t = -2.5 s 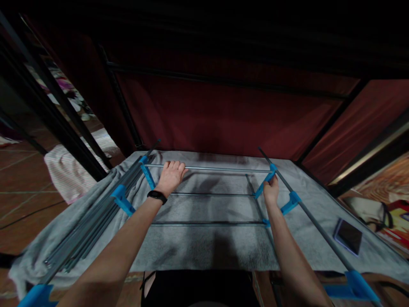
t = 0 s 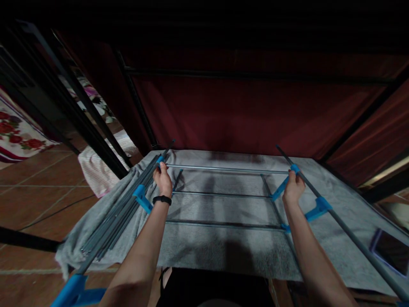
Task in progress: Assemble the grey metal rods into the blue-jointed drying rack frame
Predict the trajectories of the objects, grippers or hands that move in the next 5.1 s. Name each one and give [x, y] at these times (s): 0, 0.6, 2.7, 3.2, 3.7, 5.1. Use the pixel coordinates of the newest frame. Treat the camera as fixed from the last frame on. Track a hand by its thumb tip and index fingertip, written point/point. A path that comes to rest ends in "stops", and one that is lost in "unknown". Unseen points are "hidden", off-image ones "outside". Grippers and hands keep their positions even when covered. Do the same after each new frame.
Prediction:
blue-jointed metal rack frame: [220, 194] [222, 194] [224, 196] [227, 197] stops
left hand: [162, 163]/[166, 166] [163, 171]/[159, 160] [178, 198]/[173, 191] unknown
right hand: [293, 172]/[292, 169] [292, 179]/[295, 170] [277, 208]/[275, 202] unknown

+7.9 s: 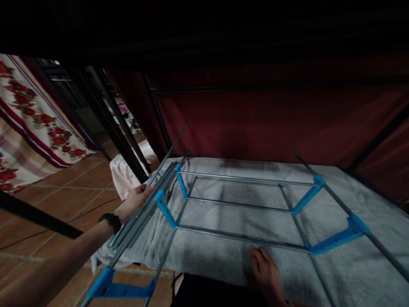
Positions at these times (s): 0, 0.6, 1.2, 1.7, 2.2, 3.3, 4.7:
grey metal rod: [155, 173] [232, 156] [273, 220] [250, 234] [246, 236] [234, 218] [230, 214]
left hand: [160, 183]/[156, 188] [200, 158]/[199, 159] [225, 197]/[224, 202] [210, 221]/[214, 224] [215, 231]/[217, 231] [219, 220]/[219, 220] [218, 217]/[218, 216]
right hand: [254, 257]/[251, 260] [255, 256]/[251, 258] [257, 257]/[251, 258] [260, 254]/[256, 252] [279, 253]/[272, 244] [272, 221]/[273, 218] [268, 218]/[269, 218]

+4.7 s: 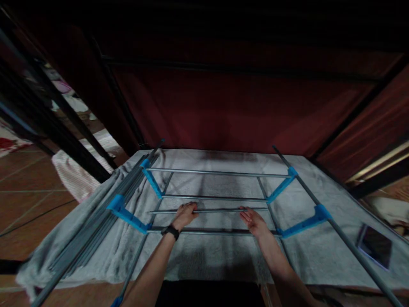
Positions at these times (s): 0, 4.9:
grey metal rod: [210, 210] [218, 213]
left hand: [197, 214]/[197, 213] [180, 212]/[181, 217]

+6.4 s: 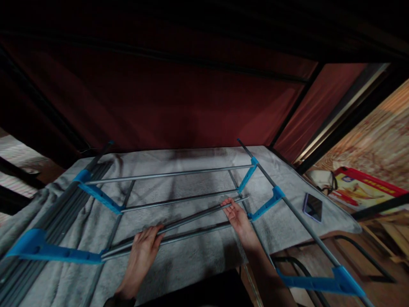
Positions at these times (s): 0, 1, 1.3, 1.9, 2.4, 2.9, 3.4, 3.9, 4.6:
grey metal rod: [189, 220] [187, 214] [185, 212] [182, 212] [181, 210] [182, 209] [181, 208] [180, 206] [186, 205]
left hand: [162, 234]/[164, 229] [165, 229]/[166, 224] [165, 224]/[166, 220] [164, 224]/[165, 221] [165, 221]/[168, 216] [167, 220]/[168, 214] [167, 217]/[168, 212] [167, 213]/[169, 209] [167, 214]/[170, 209]
right hand: [231, 202]/[231, 200] [232, 194]/[231, 194] [230, 191]/[231, 194] [229, 189]/[228, 189] [228, 188]/[228, 188] [228, 188]/[228, 188] [228, 190]/[229, 189] [225, 199]/[223, 197] [212, 201]/[208, 196]

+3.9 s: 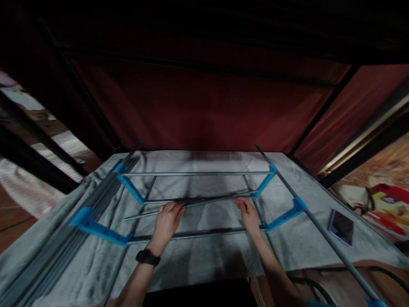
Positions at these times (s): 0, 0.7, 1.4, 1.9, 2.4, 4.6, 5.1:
grey metal rod: [196, 204] [201, 204] [205, 200] [203, 199] [201, 201] [199, 197] [200, 197]
left hand: [184, 209]/[186, 205] [184, 210]/[187, 206] [145, 216]/[142, 215] [140, 205]/[139, 204] [141, 205]/[140, 206] [126, 186]/[136, 189] [131, 186]/[133, 191]
right hand: [240, 203]/[237, 201] [226, 203]/[222, 198] [225, 201]/[223, 196] [225, 200]/[222, 196] [222, 204]/[217, 196] [177, 201]/[170, 200] [173, 200]/[171, 199]

